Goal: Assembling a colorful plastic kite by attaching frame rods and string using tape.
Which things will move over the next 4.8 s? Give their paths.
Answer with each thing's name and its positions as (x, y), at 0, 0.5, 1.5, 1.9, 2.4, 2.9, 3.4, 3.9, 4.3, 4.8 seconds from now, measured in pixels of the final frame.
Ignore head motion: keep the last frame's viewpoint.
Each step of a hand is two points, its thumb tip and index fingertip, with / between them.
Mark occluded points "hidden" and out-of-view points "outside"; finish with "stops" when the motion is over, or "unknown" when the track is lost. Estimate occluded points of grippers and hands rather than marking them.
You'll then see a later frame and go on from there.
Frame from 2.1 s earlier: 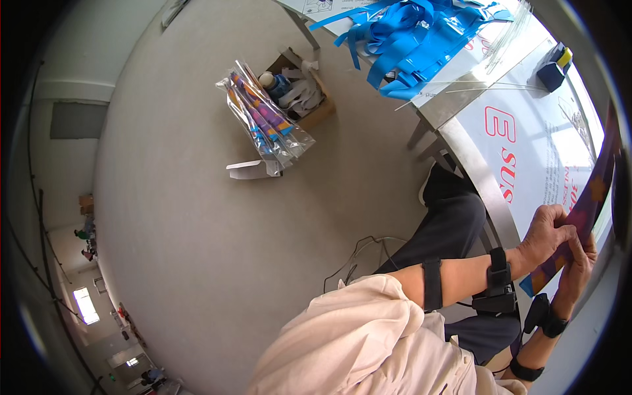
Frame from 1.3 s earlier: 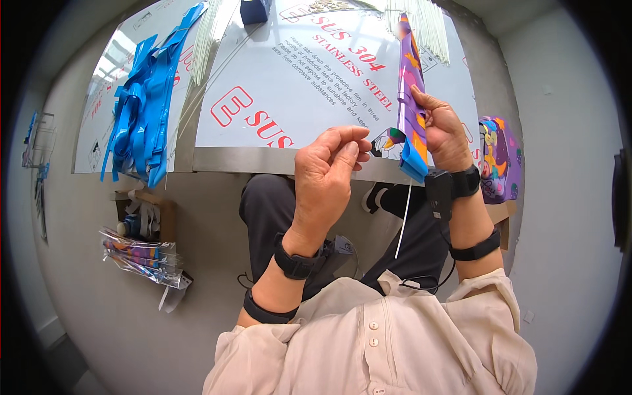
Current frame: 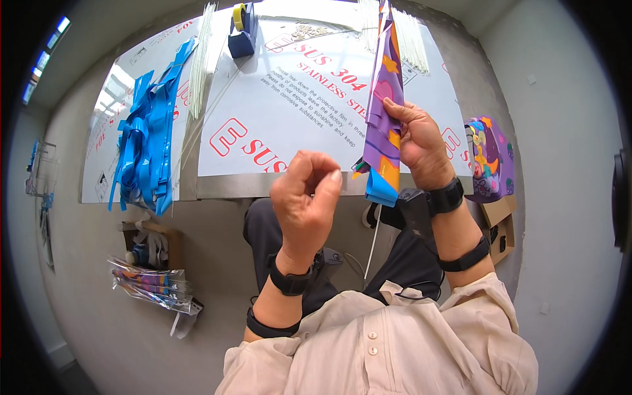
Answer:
rolled purple kite with blue tail: (385, 104) (369, 85) (257, 92) (255, 94) (271, 85) (243, 99) (231, 123) (262, 188) (267, 193) (267, 193)
clear plastic sleeve: hidden hidden hidden outside (401, 6) (437, 100) (392, 133) (397, 133) (403, 132) (404, 128)
left hand: (338, 180)/(344, 173) (348, 167)/(350, 155) (288, 132)/(283, 124) (288, 131)/(284, 126) (298, 128)/(295, 120) (272, 140)/(268, 128) (248, 169)/(246, 152) (225, 246)/(227, 238) (220, 245)/(223, 237) (217, 243)/(220, 238)
right hand: (385, 100)/(377, 98) (368, 130)/(366, 120) (343, 21)/(346, 20) (357, 15)/(361, 18) (393, 2)/(392, 3) (452, 114)/(451, 115) (450, 142)/(449, 146) (351, 129)/(366, 123) stops

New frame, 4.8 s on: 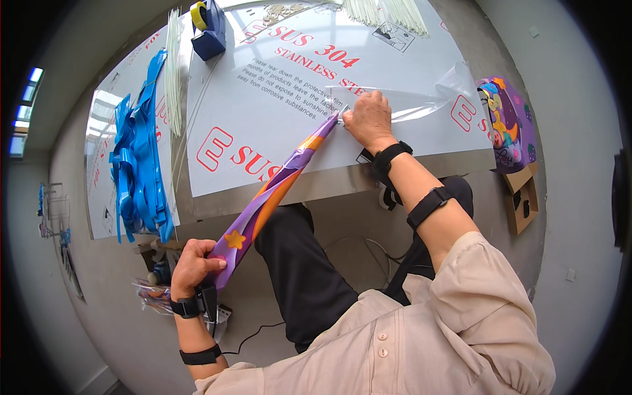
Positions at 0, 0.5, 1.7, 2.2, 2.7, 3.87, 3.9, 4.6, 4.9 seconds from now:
rolled purple kite with blue tail: (267, 201) (268, 197) (268, 188) (265, 185) (278, 187) (386, 145) (385, 142) (378, 129) (385, 134)
clear plastic sleeve: (410, 102) (410, 101) (411, 98) (408, 102) (396, 98) (410, 83) (410, 82) (385, 96) (389, 109)
left hand: (224, 265)/(226, 259) (226, 260)/(229, 252) (225, 245)/(229, 235) (214, 242)/(217, 233) (228, 242)/(230, 233) (375, 190)/(369, 179) (372, 197)/(367, 186) (369, 195)/(371, 195) (370, 231)/(378, 232)
right hand: (346, 114)/(365, 102) (348, 117)/(363, 107) (340, 99)/(354, 99) (355, 101)/(354, 100) (332, 128)/(333, 125) (379, 133)/(378, 128) (379, 131)/(378, 127) (384, 158)/(365, 168) (394, 155)/(367, 160)

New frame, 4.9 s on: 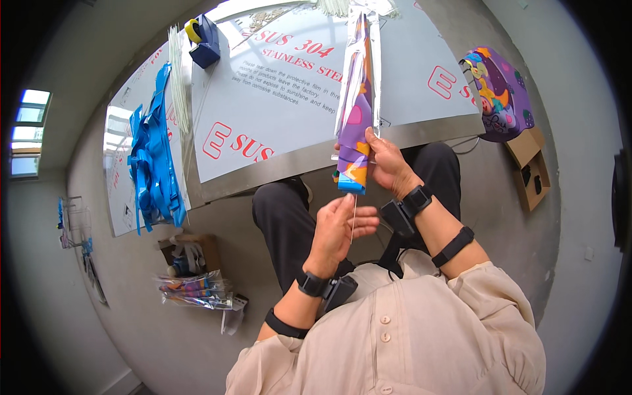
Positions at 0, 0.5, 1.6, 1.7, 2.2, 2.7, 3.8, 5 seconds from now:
rolled purple kite with blue tail: (357, 109) (354, 93) (398, 97) (393, 84) (341, 90) (353, 128) (290, 75) (294, 81)
clear plastic sleeve: (358, 87) (357, 86) (395, 106) (389, 94) (340, 96) (353, 137) (293, 84) (302, 99)
left hand: (351, 197)/(361, 200) (349, 187)/(358, 188) (368, 225)/(365, 212) (359, 213)/(356, 201) (352, 218)/(354, 211) (373, 240)/(358, 205) (312, 146)/(312, 147) (313, 180)/(310, 176)
right hand: (369, 127)/(347, 136) (352, 164)/(329, 176) (368, 225)/(352, 234) (362, 214)/(337, 218) (358, 211)/(337, 228) (374, 240)/(357, 268) (327, 143)/(330, 141) (348, 166)/(351, 168)

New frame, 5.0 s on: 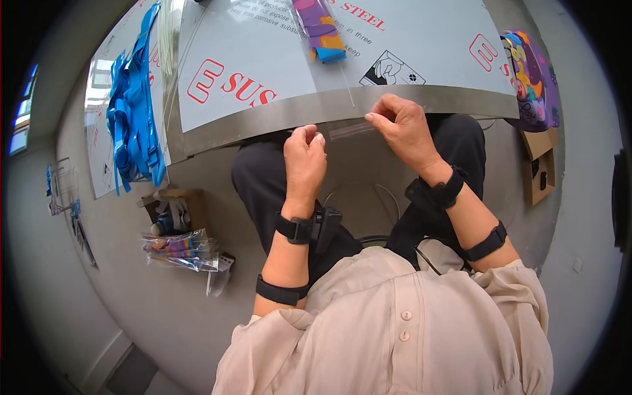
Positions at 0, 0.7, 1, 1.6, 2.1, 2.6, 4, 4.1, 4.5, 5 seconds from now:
thin adhesive backing strip: (351, 129) (335, 123) (334, 122) (381, 146) (502, 123) hidden hidden hidden hidden hidden
left hand: (322, 133)/(317, 128) (312, 115)/(335, 123) (319, 111)/(335, 122) (323, 114)/(327, 120) (299, 126)/(298, 103) (310, 125)/(339, 79) (331, 124)/(328, 123) (331, 120)/(327, 121) stops
right hand: (369, 121)/(372, 125) (339, 122)/(343, 121) (339, 125)/(342, 121) (418, 169)/(419, 165) (519, 144)/(517, 141) (385, 105)/(342, 79) (368, 115)/(372, 112) (367, 112)/(372, 111) (369, 108)/(373, 108) (368, 105)/(373, 105)

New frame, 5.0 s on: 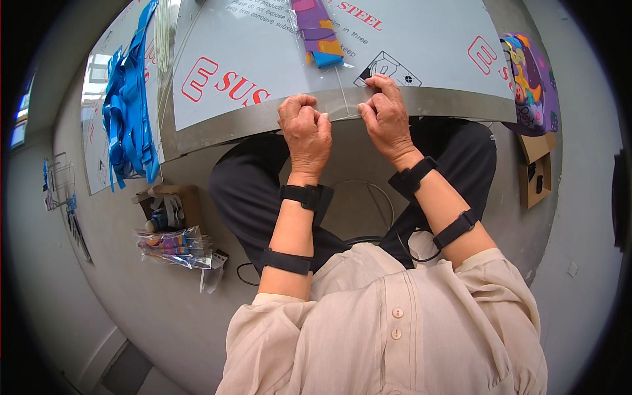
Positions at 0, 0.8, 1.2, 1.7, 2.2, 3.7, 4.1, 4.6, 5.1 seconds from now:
rolled purple kite with blue tail: (313, 17) (307, 9) (307, 9) outside (272, 34) (161, 261) (148, 250) hidden hidden
clear plastic sleeve: (318, 35) (311, 19) (311, 19) (303, 4) (272, 48) (166, 260) (152, 251) hidden hidden
left hand: (324, 117)/(319, 123) (358, 140)/(351, 100) (340, 143)/(317, 105) (296, 63)/(289, 62) (278, 117)/(272, 122) (178, 267)/(183, 268) (182, 230)/(181, 226) (257, 78)/(254, 70) (369, 101)/(369, 90)
right hand: (364, 105)/(369, 106) (356, 122)/(352, 89) (369, 135)/(365, 93) (327, 63)/(341, 58) (296, 30)/(287, 39) (300, 80)/(296, 78) (326, 83)/(322, 80) (429, 53)/(427, 56) (537, 116)/(545, 126)

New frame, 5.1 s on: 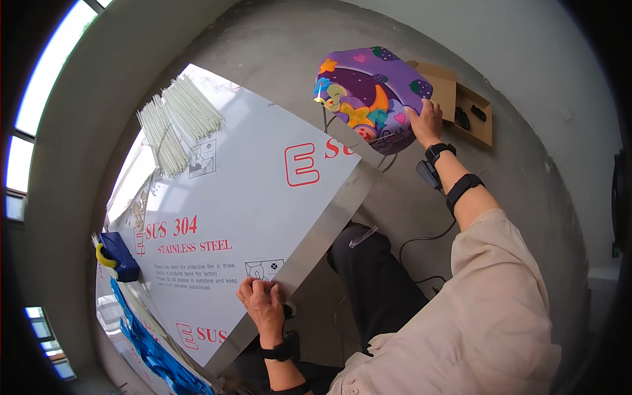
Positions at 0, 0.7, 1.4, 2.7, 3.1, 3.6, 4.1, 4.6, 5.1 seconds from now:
purple cartoon kite sheet: (373, 97) (367, 97) (367, 96) (275, 161) (258, 256) (238, 283) (230, 286) (219, 289) (217, 294)
left hand: (276, 289)/(268, 285) (269, 285)/(262, 289) (269, 286)/(261, 291) (226, 211)/(244, 190) (236, 280)/(232, 275) (225, 299)/(220, 294) (217, 300)/(211, 299) (236, 299)/(218, 290) (231, 304)/(230, 305)
right hand: (408, 107)/(423, 101) (404, 85)/(416, 81) (405, 84)/(419, 83) (241, 197)/(237, 190) (255, 222)/(258, 210) (238, 274)/(238, 265) (238, 268)/(240, 266) (228, 285)/(232, 286) (231, 290)/(241, 297)

